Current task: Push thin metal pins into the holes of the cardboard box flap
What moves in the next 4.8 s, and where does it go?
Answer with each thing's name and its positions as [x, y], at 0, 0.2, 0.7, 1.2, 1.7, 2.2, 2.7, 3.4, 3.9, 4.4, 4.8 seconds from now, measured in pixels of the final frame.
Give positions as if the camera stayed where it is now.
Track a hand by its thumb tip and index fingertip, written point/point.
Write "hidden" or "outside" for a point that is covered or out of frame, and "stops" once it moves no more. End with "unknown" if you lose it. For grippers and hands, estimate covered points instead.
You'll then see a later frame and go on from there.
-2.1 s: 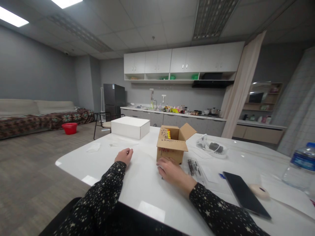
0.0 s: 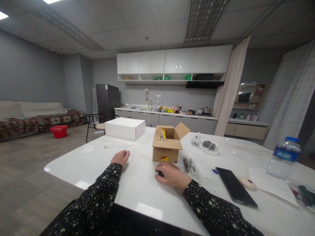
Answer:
thin metal pin: hidden hidden [158, 175] [158, 174] [156, 174] [153, 174] [150, 173] [149, 168] [151, 148] [167, 127] [164, 132]
right hand: [159, 177]/[157, 175] [160, 178]/[157, 175] [164, 176]/[161, 178] [161, 175]/[157, 175] [159, 173]/[158, 176] [154, 174]/[154, 176] [153, 173]/[154, 176] [152, 168]/[151, 170] [152, 150]/[150, 149] [167, 127]/[167, 125] [166, 133]/[164, 131]

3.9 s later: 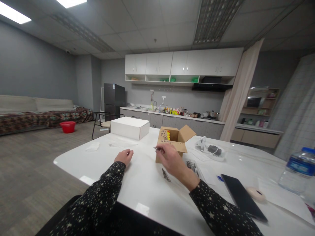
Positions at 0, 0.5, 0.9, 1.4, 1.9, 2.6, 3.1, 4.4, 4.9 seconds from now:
thin metal pin: [157, 149] [173, 129] [170, 134] [170, 136] [170, 137] stops
right hand: [158, 152]/[155, 150] [173, 129]/[174, 127] [172, 135]/[169, 133] [171, 137]/[170, 138] [171, 138]/[170, 139] [172, 137]/[170, 138] [173, 138]/[172, 138] stops

